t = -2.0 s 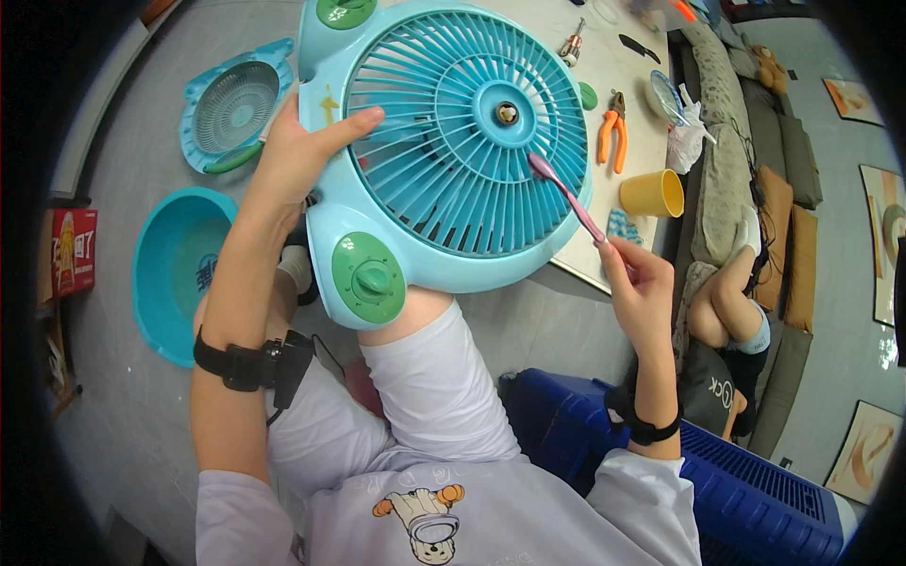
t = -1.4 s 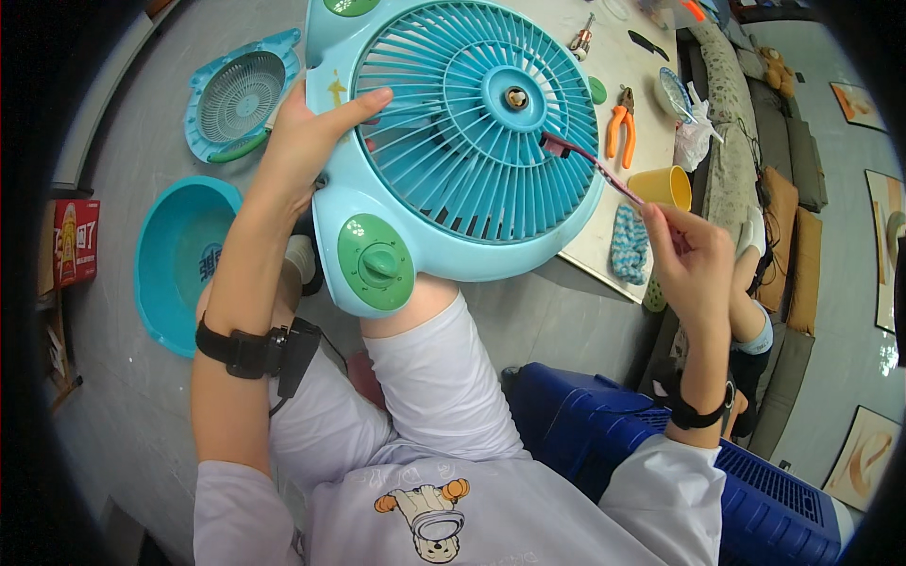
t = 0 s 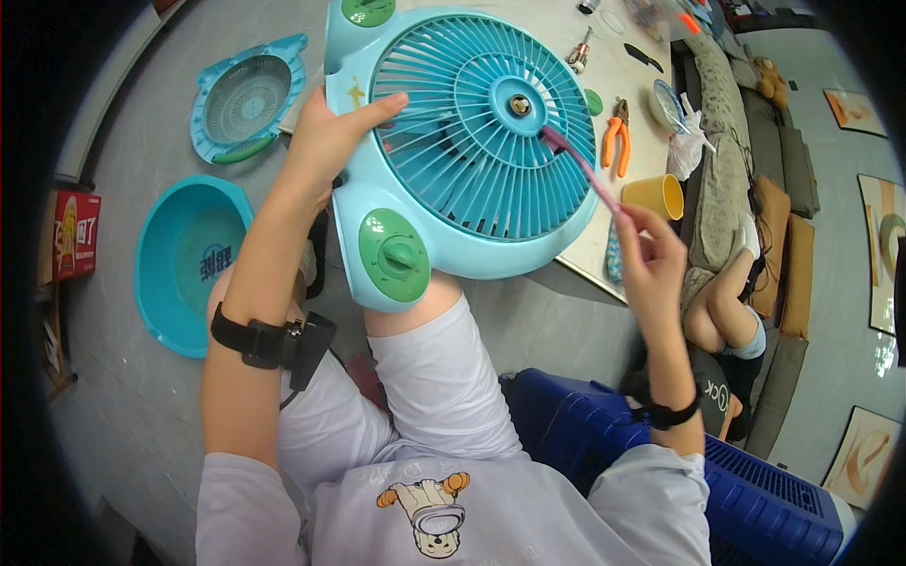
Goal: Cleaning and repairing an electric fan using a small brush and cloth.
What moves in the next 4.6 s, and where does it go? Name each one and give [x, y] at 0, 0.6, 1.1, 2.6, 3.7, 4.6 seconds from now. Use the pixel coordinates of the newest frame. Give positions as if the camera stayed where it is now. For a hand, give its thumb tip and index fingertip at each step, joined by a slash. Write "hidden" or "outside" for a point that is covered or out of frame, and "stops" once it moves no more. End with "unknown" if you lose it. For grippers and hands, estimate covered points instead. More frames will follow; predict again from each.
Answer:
turquoise electric fan body: [460, 141] [453, 145] [450, 144] [445, 143] [450, 144] [430, 82]
pink toothbrush: [589, 173] [569, 194] [561, 188] [552, 172] [621, 208] [566, 151]
left hand: [410, 94]/[387, 78] [403, 100]/[376, 83] [396, 101]/[370, 88] [384, 100]/[361, 90] [395, 101]/[365, 87] [452, 55]/outside
right hand: [619, 213]/[617, 209] [592, 229]/[592, 222] [577, 226]/[577, 219] [570, 217]/[575, 205] [614, 246]/[607, 238] [564, 178]/[536, 170]

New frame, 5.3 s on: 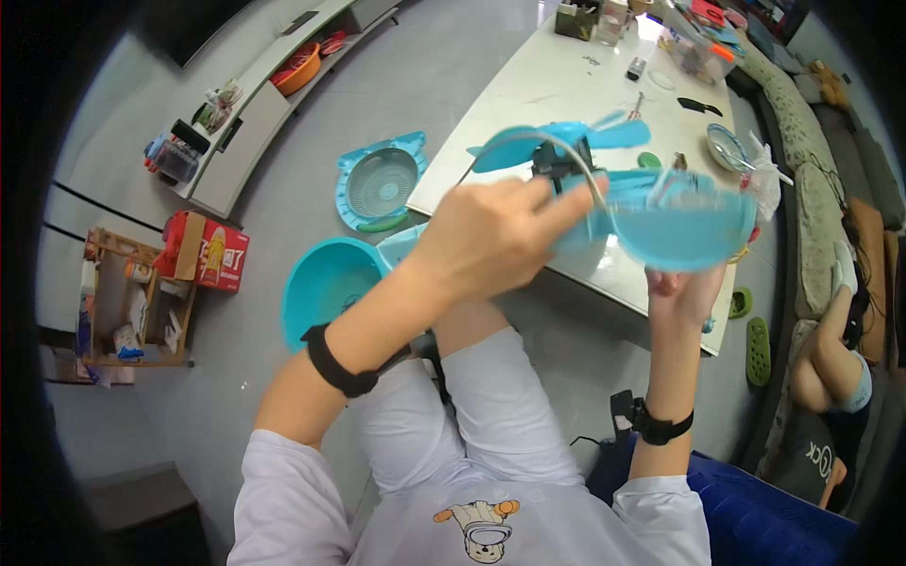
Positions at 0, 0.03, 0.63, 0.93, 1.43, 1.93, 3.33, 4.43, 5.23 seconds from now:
turquoise electric fan body: [595, 209] [602, 215] [562, 256] [562, 228] [558, 219] [566, 227] stops
pink toothbrush: hidden hidden hidden [683, 242] [680, 238] [697, 243] [661, 302] stops
blue and grey striped cloth: [704, 292] [704, 292] [704, 292] [704, 292] [704, 292] [704, 292] [694, 281] [526, 305] [542, 342]
white power cord with plug: [545, 134] [545, 149] [523, 271] [529, 243] [477, 242] [467, 225] [456, 229] [474, 231] hidden
left hand: [556, 221]/[597, 166] [553, 235]/[607, 190] [559, 321]/[594, 326] [530, 303]/[562, 268] [424, 227]/[406, 187] [393, 190]/[399, 152] [390, 191]/[417, 160] [479, 250]/[469, 189] [576, 343]/[576, 267]
right hand: [711, 229]/[695, 217] [717, 236]/[701, 220] [663, 281]/[647, 274] [651, 252]/[633, 246] [650, 255]/[641, 251] [665, 248]/[669, 254] [684, 302]/[699, 289] [537, 306]/[533, 285] [550, 315]/[560, 294]

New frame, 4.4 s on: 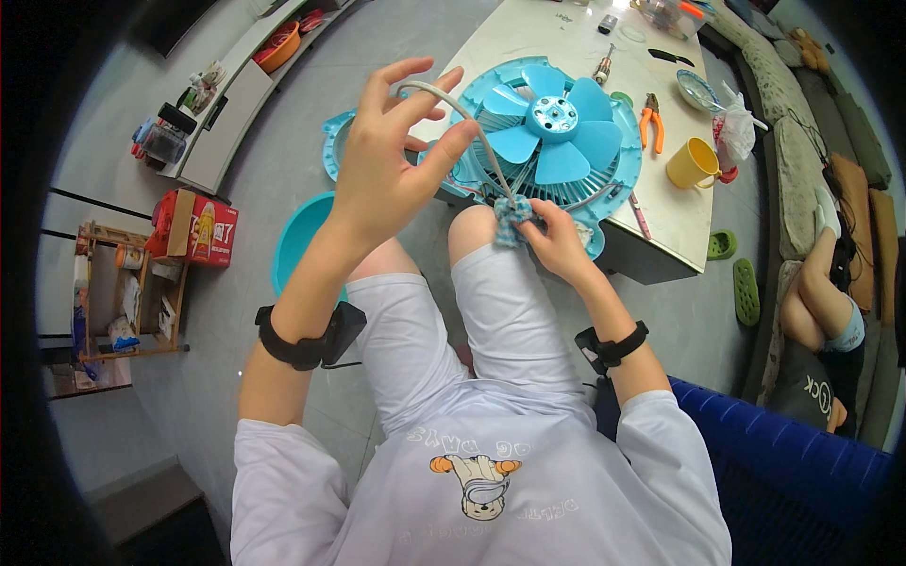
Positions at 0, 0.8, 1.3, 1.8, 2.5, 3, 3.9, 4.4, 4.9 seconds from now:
blue and grey striped cloth: [511, 221] [533, 252] [521, 245] [508, 238] [503, 222] [410, 172] [340, 124] [403, 91] [289, 103]
white power cord with plug: [464, 113] hidden hidden [521, 221] [517, 182] [513, 143] [524, 106] [645, 281] [586, 70]
left hand: [469, 124]/[458, 84] [562, 250]/[555, 184] [529, 223]/[509, 220] [510, 218]/[490, 218] [506, 197]/[482, 207] [425, 137]/[413, 162] [369, 80]/[381, 101] [434, 52]/[445, 71] [289, 59]/[299, 89]
right hand: [521, 221]/[516, 203] [535, 228]/[542, 208] [534, 231]/[534, 221] [528, 227]/[532, 225] [523, 212]/[534, 214] [528, 180]/[552, 143] [657, 120]/[661, 144] [539, 107]/[594, 117] [802, 179]/[783, 193]

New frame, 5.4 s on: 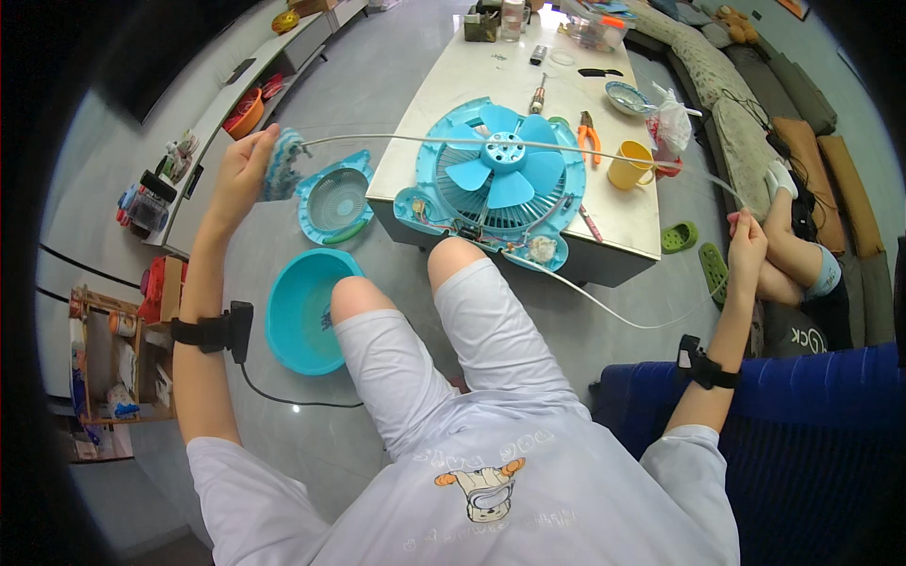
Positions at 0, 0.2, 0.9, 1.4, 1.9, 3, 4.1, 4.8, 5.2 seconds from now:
turquoise electric fan body: [495, 181] [495, 181] [495, 181] [495, 181] [495, 181] [475, 179] [458, 157] [454, 161] [451, 167]
blue and grey striped cloth: [283, 163] [386, 131] [643, 146] [373, 118] [450, 56] [465, 68] stops
white power cord with plug: [538, 144] [626, 150] [683, 248] [609, 352] [655, 226] [591, 206] [556, 161] [612, 84] [578, 83]
left hand: [283, 125]/[289, 152] [384, 86]/[387, 113] [632, 109]/[630, 111] [369, 90]/[358, 89] [442, 43]/[424, 45] [384, 144]/[401, 160] [369, 155]/[381, 163] [383, 162]/[388, 168] [383, 169]/[382, 172]
right hand: [745, 205]/[730, 216] [720, 185]/[698, 186] [714, 175]/[693, 147] [690, 238]/[683, 231] [672, 265]/[678, 256] [582, 205]/[577, 197] [532, 121]/[529, 123] [583, 36]/[584, 32] [580, 48]/[580, 43]

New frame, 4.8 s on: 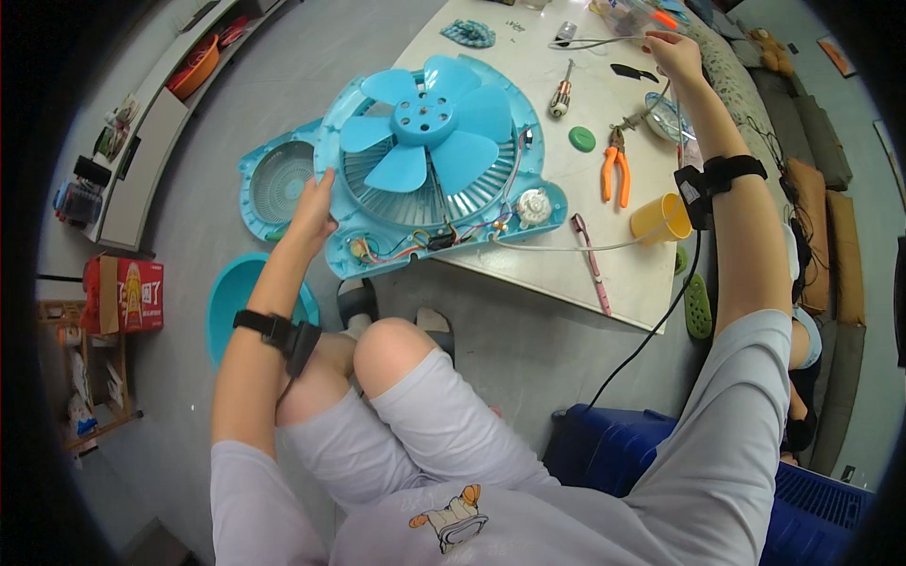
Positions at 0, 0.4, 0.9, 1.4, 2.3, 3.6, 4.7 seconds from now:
white power cord with plug: [677, 120] [628, 101] [585, 78] stops
small metal nut: hidden hidden hidden hidden [625, 142] [614, 167] [519, 46]
left hand: [334, 164]/[341, 168] [332, 176]/[333, 174] [342, 174]/[340, 178] [330, 156]/[301, 152] [369, 144]/[358, 120] [367, 137]/[352, 120] [356, 135]/[346, 121]
right hand: [645, 35]/[644, 29] [632, 46]/[630, 38] [621, 41]/[634, 29] [684, 107]/[679, 94] [623, 139]/[625, 138] [615, 166]/[620, 163] [519, 44]/[527, 43]

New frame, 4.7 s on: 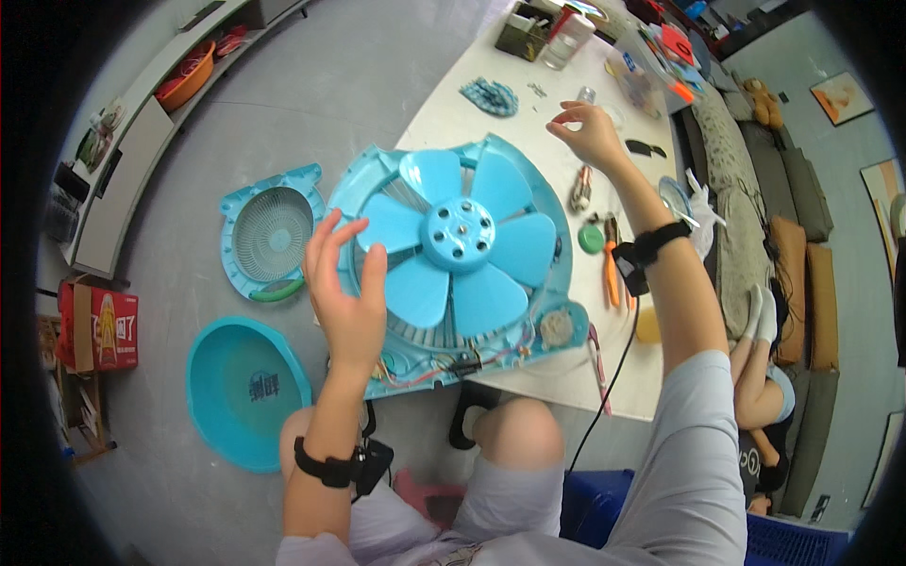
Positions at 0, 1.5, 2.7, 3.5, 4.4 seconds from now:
blue and grey striped cloth: [490, 96] [602, 375] [617, 376] stops
small metal nut: [549, 126] hidden [664, 354] [470, 226] [468, 225]
left hand: [380, 247]/[365, 224] [420, 262]/[412, 236] [411, 253]/[365, 213] [445, 275]/[374, 214] unknown
right hand: [551, 125]/[558, 122] [619, 373]/[627, 370] [661, 351]/[667, 347] [471, 231]/[472, 215] [476, 228]/[473, 214]

